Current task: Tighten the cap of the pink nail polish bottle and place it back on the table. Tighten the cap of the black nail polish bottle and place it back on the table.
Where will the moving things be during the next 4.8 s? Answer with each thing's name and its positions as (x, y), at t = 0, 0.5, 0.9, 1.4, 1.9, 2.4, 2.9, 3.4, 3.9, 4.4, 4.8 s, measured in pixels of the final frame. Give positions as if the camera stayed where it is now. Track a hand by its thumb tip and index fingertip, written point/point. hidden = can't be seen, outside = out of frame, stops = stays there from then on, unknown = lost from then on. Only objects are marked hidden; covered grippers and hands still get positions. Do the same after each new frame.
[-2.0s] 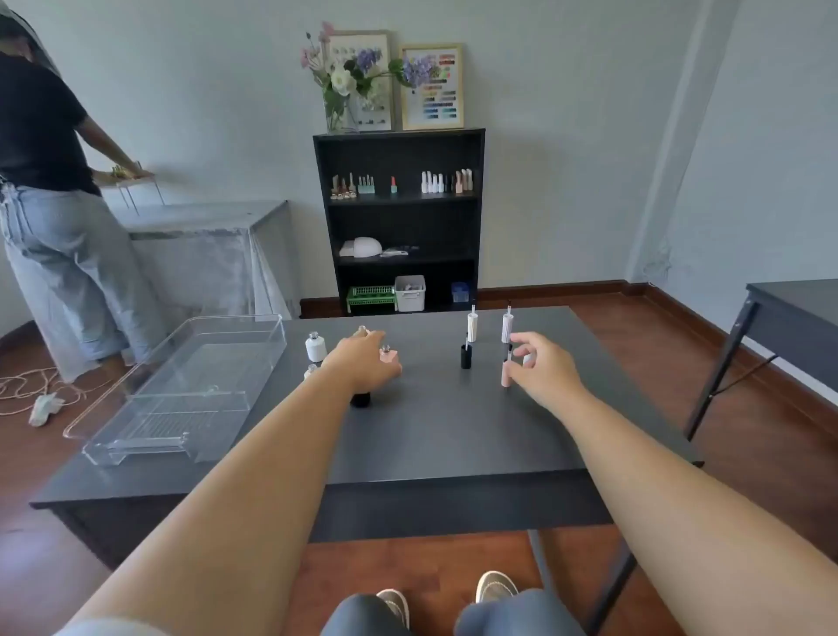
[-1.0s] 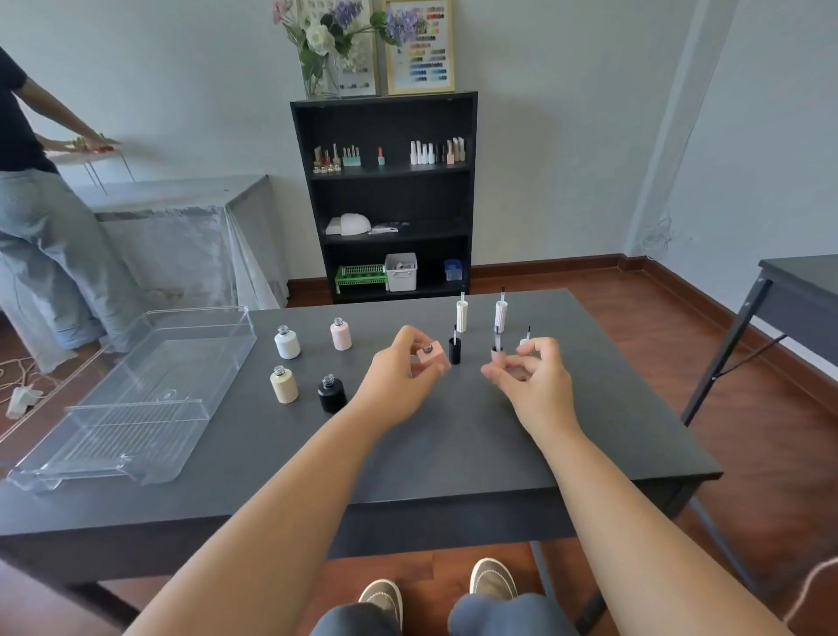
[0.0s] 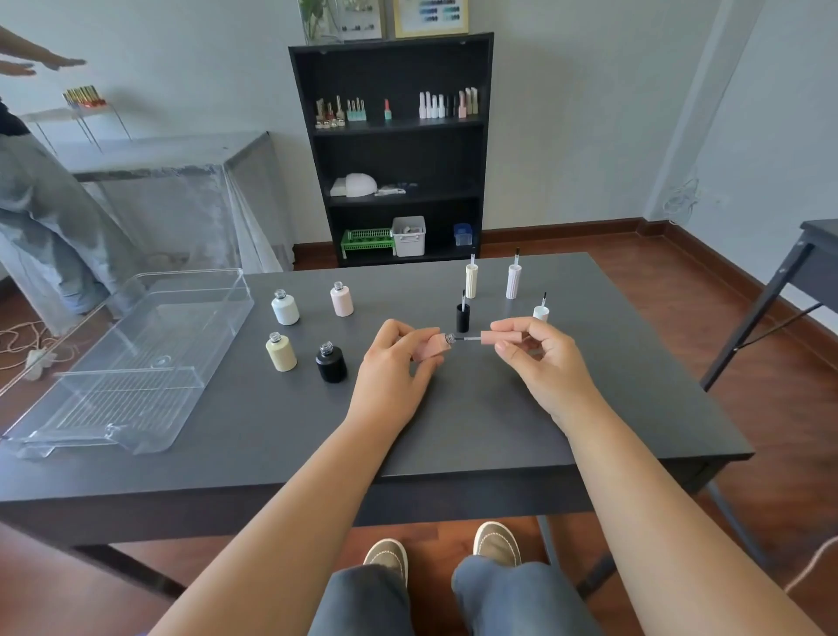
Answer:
pink square nail polish bottle: (432, 346) (443, 355) (445, 355) (441, 354) (439, 352) (437, 351) (440, 351) (430, 344) (382, 324) (376, 335) (382, 330)
pink brush cap: (500, 337) (483, 349) (484, 352) (479, 351) (477, 348) (473, 349) (472, 347) (454, 321) (389, 287) (378, 302) (381, 307)
black nail polish bottle: (331, 365) (331, 365) (331, 365) (331, 365) (331, 365) (331, 365) (331, 365) (331, 365) (331, 365) (332, 362) (364, 346)
left hand: (439, 354)/(439, 330) (444, 361)/(449, 338) (448, 362)/(450, 338) (447, 359)/(451, 338) (445, 357)/(447, 339) (441, 358)/(445, 341) (443, 356)/(445, 340) (441, 352)/(427, 345) (358, 347)/(335, 317) (354, 366)/(331, 337) (389, 354)/(359, 337)
right hand: (497, 343)/(493, 327) (487, 361)/(474, 345) (492, 364)/(475, 348) (482, 353)/(473, 340) (490, 360)/(481, 340) (485, 346)/(482, 326) (487, 333)/(473, 332) (447, 321)/(441, 328) (379, 290)/(389, 298) (375, 309)/(391, 293) (458, 322)/(481, 307)

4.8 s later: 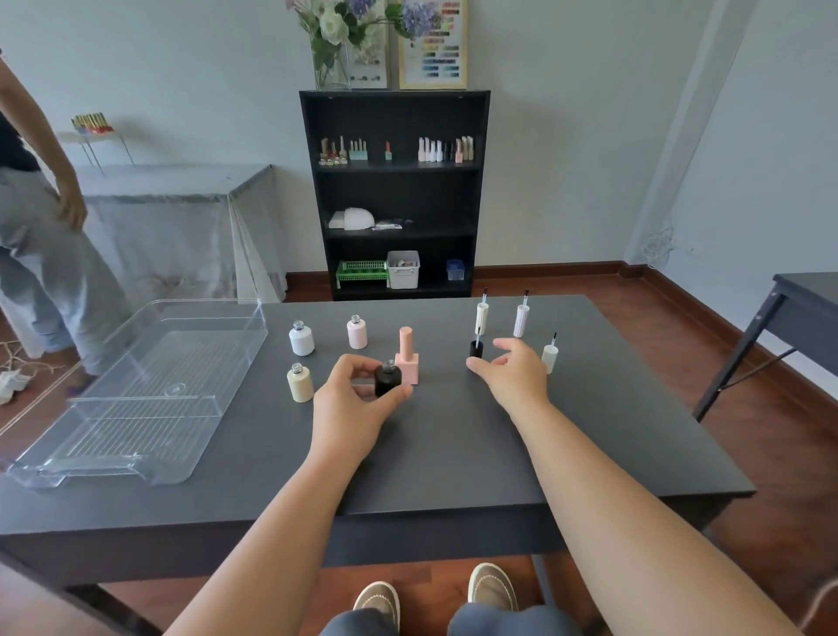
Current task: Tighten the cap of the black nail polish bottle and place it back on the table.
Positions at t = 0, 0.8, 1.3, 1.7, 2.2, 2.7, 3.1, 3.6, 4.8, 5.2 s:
black nail polish bottle: (388, 380) (409, 381) (414, 385) (424, 395) (427, 409) (427, 395) (434, 402) stops
black brush cap: (477, 350) (479, 378) (479, 382) (461, 392) (466, 412) (466, 394) (473, 400) (473, 397) (462, 397) (466, 397)
left hand: (410, 388)/(382, 371) (425, 395)/(417, 361) (428, 399)/(422, 363) (435, 411)/(434, 373) (439, 425)/(438, 392) (439, 413)/(438, 378) (447, 419)/(446, 382) stops
right hand: (471, 359)/(492, 344) (471, 389)/(467, 367) (472, 392)/(466, 368) (468, 398)/(450, 376) (471, 385)/(464, 384) (468, 397)/(468, 377) (477, 403)/(474, 383) (478, 402)/(481, 378) (471, 383)/(465, 388) (470, 407)/(464, 399)

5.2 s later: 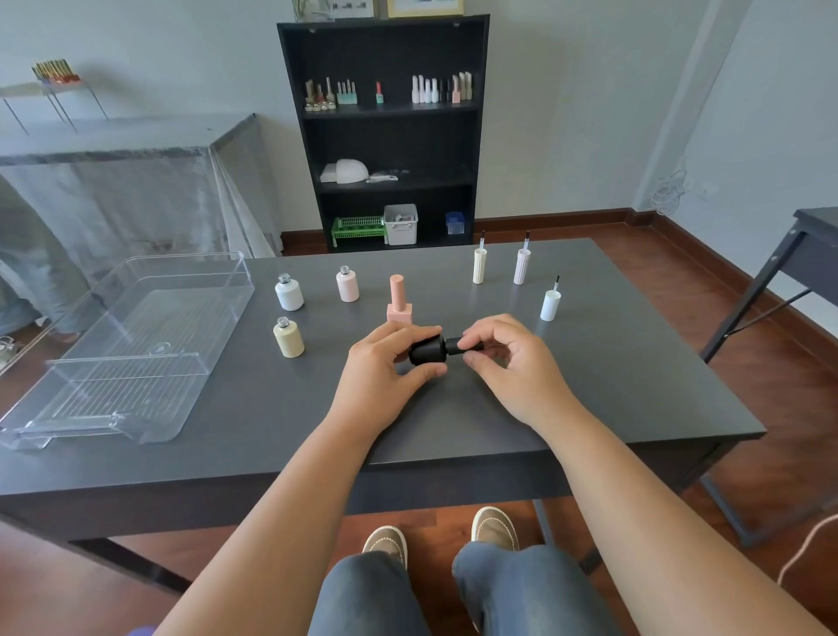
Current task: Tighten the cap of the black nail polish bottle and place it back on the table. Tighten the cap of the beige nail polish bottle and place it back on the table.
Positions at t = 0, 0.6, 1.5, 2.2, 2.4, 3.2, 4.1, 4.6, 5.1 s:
black nail polish bottle: (427, 350) (427, 350) (406, 349) (379, 352) (383, 343) stops
black brush cap: (462, 345) (457, 344) (434, 322) (381, 318) stops
beige nail polish bottle: (288, 338) (288, 338) (288, 338) (283, 337) (290, 338) (326, 335) (367, 363) (373, 368) (383, 378)
beige brush cap: (479, 265) (479, 265) (479, 265) (479, 265) (479, 265) (472, 261) (468, 354) (464, 355) (434, 365)
left hand: (442, 365)/(437, 327) (442, 366)/(438, 327) (422, 365)/(409, 332) (309, 346)/(272, 312) (306, 344)/(283, 320) (344, 350)/(342, 315) (383, 368)/(378, 343) (386, 375)/(383, 347) (394, 387)/(394, 359)
right hand: (467, 356)/(460, 346) (463, 343)/(458, 337) (423, 322)/(422, 317) (383, 333)/(378, 300) (437, 296)/(435, 272) (470, 264)/(472, 263) (452, 363)/(445, 339) (453, 365)/(442, 341) (447, 368)/(421, 349)

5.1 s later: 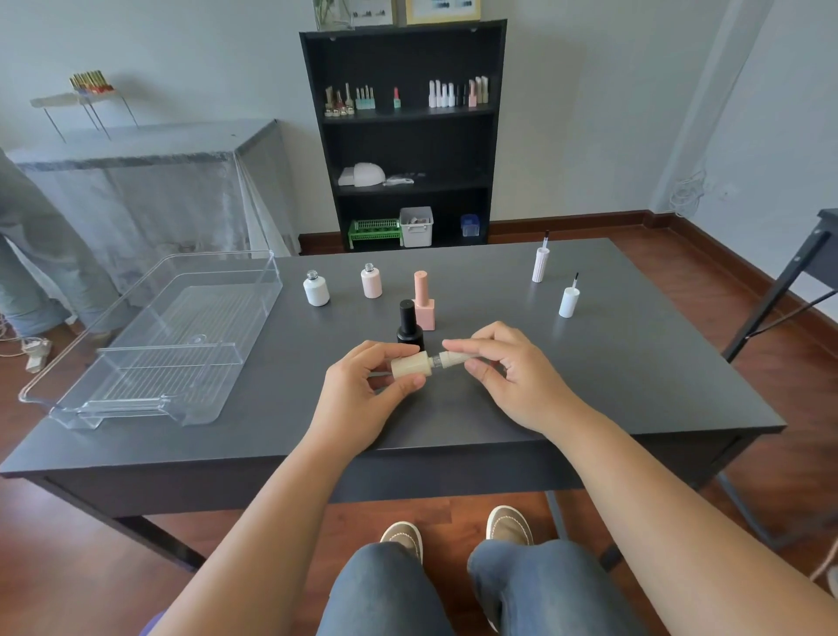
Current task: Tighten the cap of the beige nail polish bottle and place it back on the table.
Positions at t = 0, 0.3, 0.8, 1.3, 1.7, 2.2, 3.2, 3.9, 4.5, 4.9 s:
beige nail polish bottle: (411, 366) (411, 368) (426, 360) (431, 360) (429, 357) (417, 362) (418, 356) (420, 352) (387, 343) (363, 319)
beige brush cap: (457, 357) (450, 358) (466, 346) (469, 347) (467, 345) (455, 348) (462, 333) (461, 325) (417, 310) (360, 285)
left hand: (419, 377)/(419, 350) (419, 377)/(413, 354) (419, 341)/(435, 354) (442, 368)/(438, 349) (437, 361)/(438, 345) (409, 339)/(429, 358) (434, 370)/(433, 335) (437, 363)/(437, 330) (404, 352)/(394, 327) (377, 315)/(356, 308)
right hand: (470, 360)/(445, 341) (470, 360)/(445, 345) (480, 349)/(459, 333) (484, 349)/(460, 337) (485, 342)/(460, 332) (479, 349)/(456, 337) (470, 343)/(467, 305) (460, 324)/(461, 308) (431, 321)/(438, 295) (505, 317)/(512, 297)

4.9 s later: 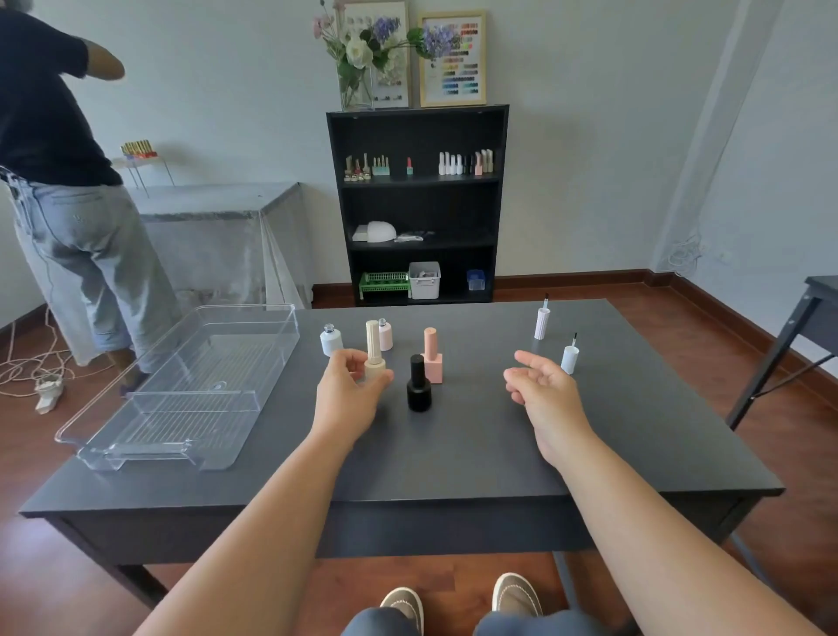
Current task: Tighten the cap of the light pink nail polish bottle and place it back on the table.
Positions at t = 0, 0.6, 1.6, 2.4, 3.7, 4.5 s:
beige nail polish bottle: (375, 371) (393, 377) stops
beige brush cap: (373, 340) (390, 344) stops
light pink nail polish bottle: (385, 336) (385, 336) (385, 337) (401, 334) (435, 358) (453, 377)
light pink brush cap: (542, 323) (541, 316) (491, 331) (492, 314) (529, 346) (508, 366)
left hand: (388, 368)/(369, 361) (379, 380)/(379, 348) (394, 343)/(383, 331) (413, 338)/(406, 309) (456, 367)/(453, 332) (475, 393)/(477, 356)
right hand: (508, 373)/(514, 354) (513, 326)/(533, 324) (497, 341)/(488, 339) (503, 317)/(491, 303) (533, 351)/(517, 338) (520, 375)/(499, 361)

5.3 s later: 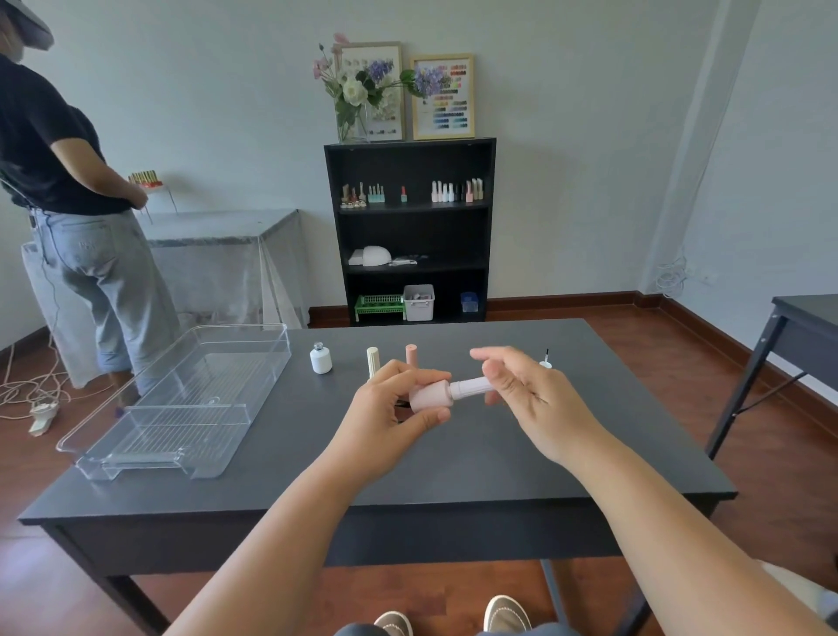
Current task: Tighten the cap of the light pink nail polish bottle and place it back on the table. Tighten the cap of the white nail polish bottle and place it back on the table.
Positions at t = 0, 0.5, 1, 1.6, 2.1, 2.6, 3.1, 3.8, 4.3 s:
light pink brush cap: (473, 387) (469, 384) (459, 378) (457, 374) (453, 352) (426, 363) stops
white nail polish bottle: (321, 359) (321, 359) (321, 359) (321, 359) (321, 359) (321, 359) (321, 356) (350, 398) (419, 415)
white brush cap: (545, 365) (545, 365) (545, 365) (545, 365) (545, 365) (545, 365) (541, 375) (516, 379) (493, 402)
left hand: (445, 410)/(451, 376) (441, 407)/(445, 372) (441, 407)/(441, 374) (438, 406)/(435, 376) (361, 369)/(357, 353) (338, 375)/(305, 359) (337, 360)/(309, 343) (366, 398)/(339, 382) (434, 430)/(426, 402)
right hand: (488, 363)/(465, 355) (485, 355)/(473, 367) (470, 367)/(474, 365) (457, 371)/(463, 359) (448, 348)/(453, 340) (418, 368)/(423, 344) (545, 363)/(575, 331) (507, 378)/(513, 369) (480, 403)/(474, 392)

